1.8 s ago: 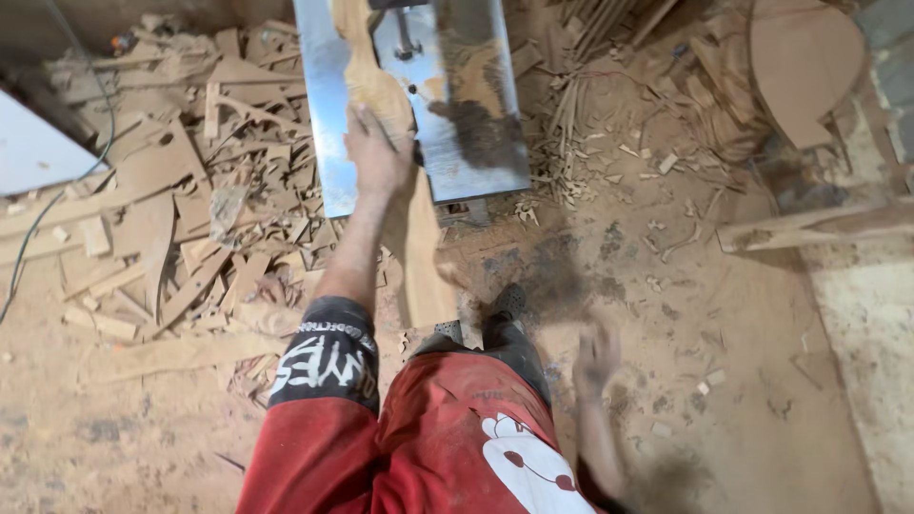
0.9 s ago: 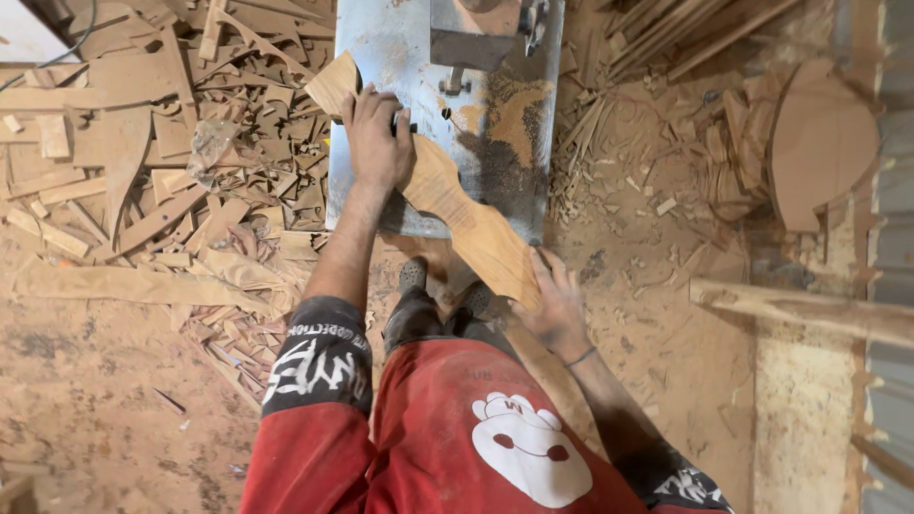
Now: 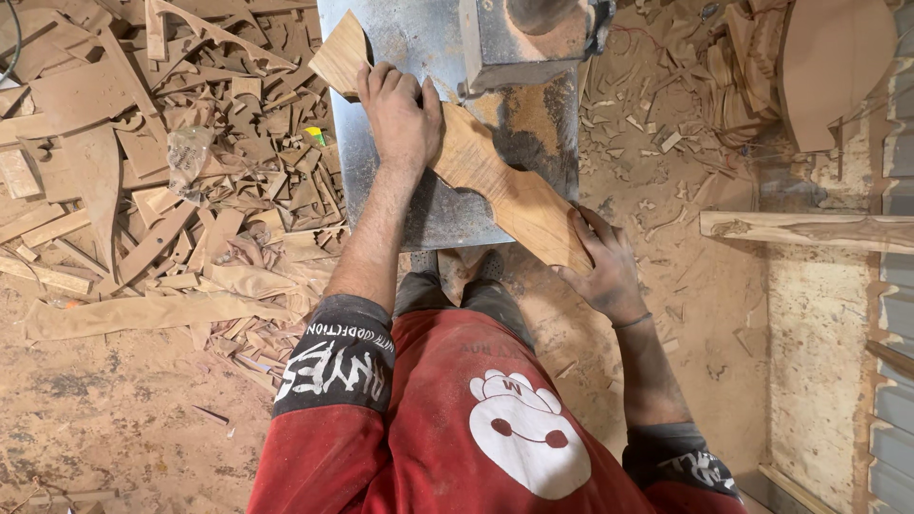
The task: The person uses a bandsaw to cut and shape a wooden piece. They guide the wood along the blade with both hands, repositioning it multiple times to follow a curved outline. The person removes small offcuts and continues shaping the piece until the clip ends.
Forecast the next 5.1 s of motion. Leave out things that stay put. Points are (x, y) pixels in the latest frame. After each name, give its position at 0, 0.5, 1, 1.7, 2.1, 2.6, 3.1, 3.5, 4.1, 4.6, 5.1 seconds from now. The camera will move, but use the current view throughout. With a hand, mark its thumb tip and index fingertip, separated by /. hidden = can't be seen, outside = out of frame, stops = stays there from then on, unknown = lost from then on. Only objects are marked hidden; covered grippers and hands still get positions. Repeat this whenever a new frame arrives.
curved wooden board: (464, 153) (469, 144) (480, 143) (476, 154) (477, 156) (465, 153) (457, 140) (458, 142) (459, 144) (457, 139) (455, 135)
left hand: (427, 82)/(419, 96) (436, 67)/(410, 29) (442, 55)/(419, 17) (442, 71)/(418, 37) (446, 72)/(424, 38) (442, 65)/(423, 27) (437, 44)/(416, 2) (436, 45)/(412, 13) (439, 46)/(414, 19) (440, 40)/(418, 5) (429, 35)/(406, 2)
right hand: (553, 270)/(575, 211) (561, 265)/(579, 205) (567, 265)/(588, 210) (564, 270)/(582, 217) (559, 276)/(577, 226) (536, 283)/(556, 235) (527, 275)/(547, 224) (534, 272)/(550, 221) (534, 273)/(552, 222) (528, 271)/(547, 221) (534, 263)/(549, 212)

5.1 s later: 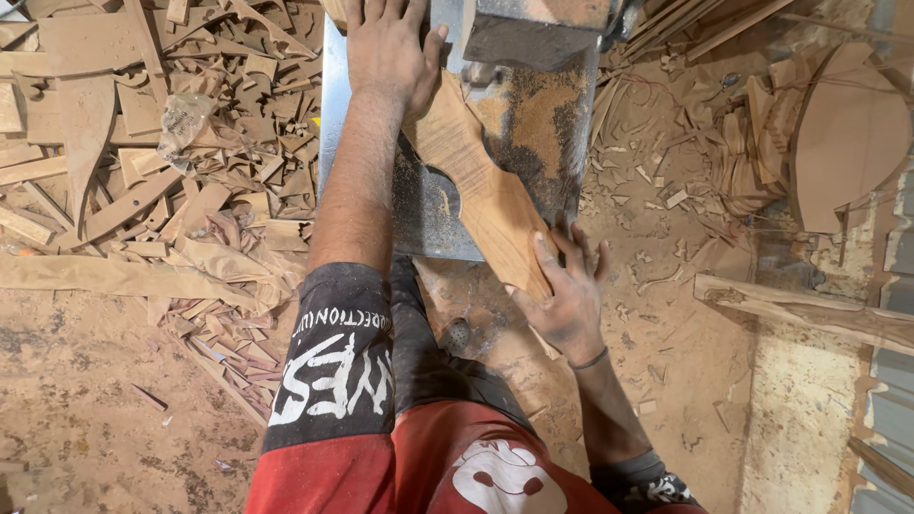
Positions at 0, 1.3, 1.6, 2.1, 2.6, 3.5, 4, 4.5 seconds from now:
curved wooden board: (448, 134) (450, 109) (445, 105) (441, 96) (450, 87) (458, 94) stops
left hand: (439, 24)/outside (415, 4)/outside outside outside outside outside outside outside
right hand: (512, 290)/(536, 235) (559, 251)/(573, 187) (545, 253)/(561, 190) (543, 243)/(559, 178) (571, 225)/(575, 152) (583, 219)/(587, 151) (571, 240)/(580, 170) (529, 252)/(556, 198)

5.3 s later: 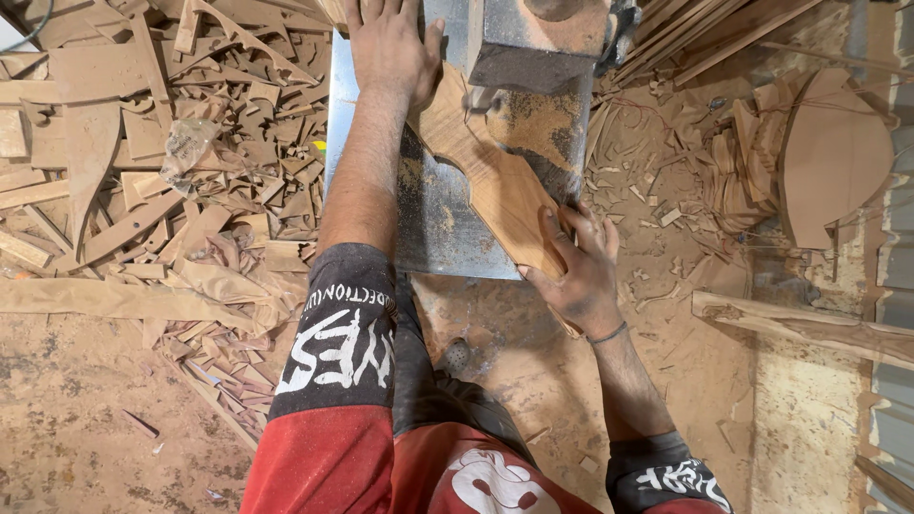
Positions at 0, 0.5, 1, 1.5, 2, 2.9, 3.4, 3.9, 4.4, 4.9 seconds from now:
left hand: (437, 18)/outside (453, 22)/outside (460, 23)/outside (468, 24)/(452, 11) (463, 21)/(455, 19) (469, 20)/(460, 28) (457, 7)/(453, 6) (459, 40)/(457, 9) (456, 38)/(454, 7) (452, 24)/outside
right hand: (519, 271)/(546, 213) (496, 282)/(526, 232) (465, 292)/(501, 238) (462, 292)/(499, 242) (454, 287)/(494, 238) (443, 285)/(485, 233) (435, 270)/(480, 220) (436, 272)/(476, 213) (435, 265)/(475, 205) (431, 261)/(471, 201)

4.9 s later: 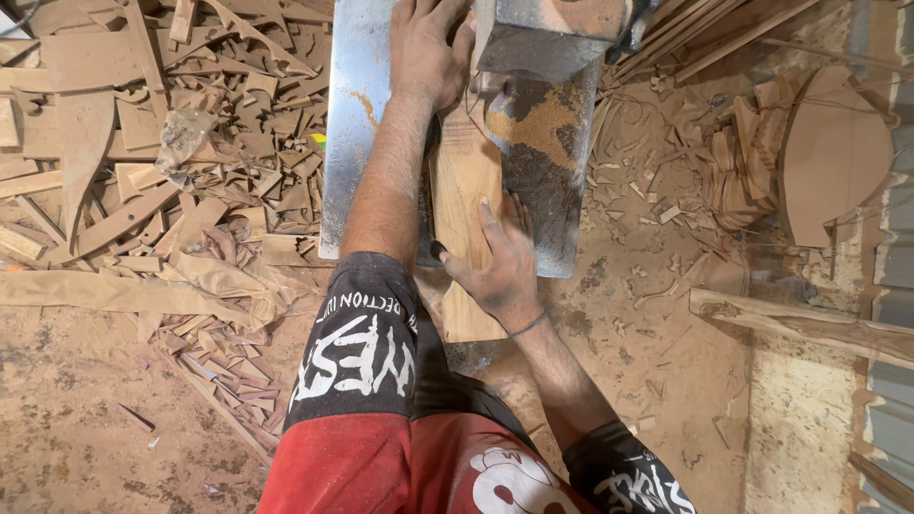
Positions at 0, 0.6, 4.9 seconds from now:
curved wooden board: (460, 109) (465, 98) (467, 83)
left hand: (468, 23)/outside (461, 15)/(453, 0) outside
right hand: (445, 258)/(485, 199) (467, 253)/(500, 191) (424, 232)/(473, 188)

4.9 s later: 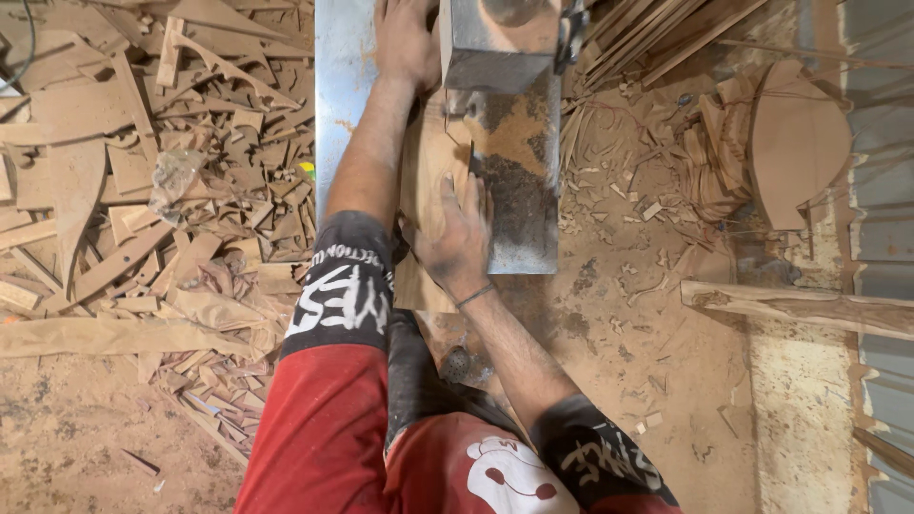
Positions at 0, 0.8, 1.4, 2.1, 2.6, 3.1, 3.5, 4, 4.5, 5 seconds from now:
curved wooden board: (434, 79) (430, 34) (438, 61) (446, 63) (456, 64) (453, 60) (449, 58) (452, 50) (450, 47) (443, 44)
left hand: (452, 0)/outside (476, 201)/(413, 143) (466, 200)/(412, 141) (453, 196)/(407, 126) (432, 196)/(405, 111) (437, 192)/(405, 110) (437, 190)/(403, 110) (430, 186)/(405, 101) (433, 182)/(403, 97) (439, 178)/(402, 97)
right hand: (407, 223)/(450, 177) (497, 86)/(488, 64) (419, 65)/(418, 19) (422, 55)/(424, 3) (430, 50)/(437, 1) (427, 45)/outside (431, 46)/(439, 2) (428, 38)/outside (430, 38)/outside (427, 44)/(436, 4)

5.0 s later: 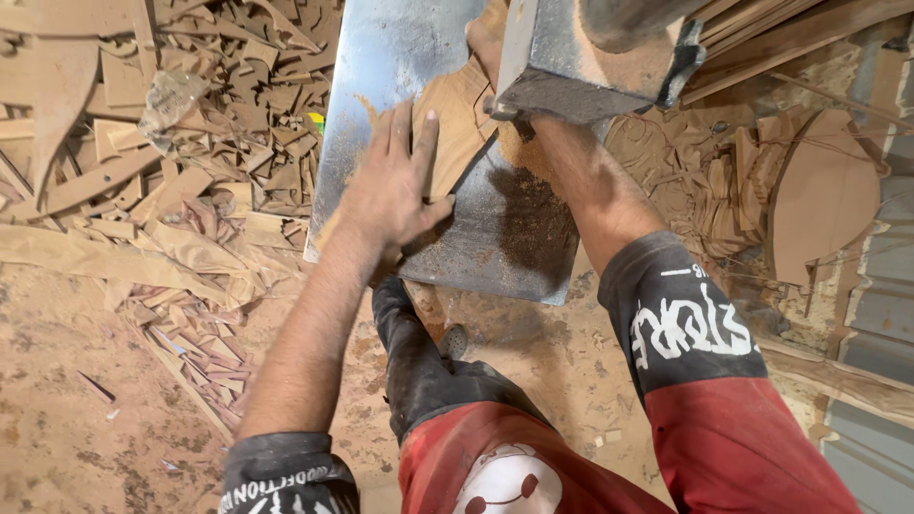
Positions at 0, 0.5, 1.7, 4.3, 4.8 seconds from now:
curved wooden board: (486, 54) (475, 53) (468, 46) (452, 31) (451, 23)
left hand: (451, 200)/(428, 107) (450, 202)/(422, 114) (461, 198)/(417, 118) (455, 150)/(420, 106) (453, 145)/(418, 101)
right hand: (468, 47)/(486, 3) (455, 51)/(466, 4) (439, 83)/(451, 27) unknown

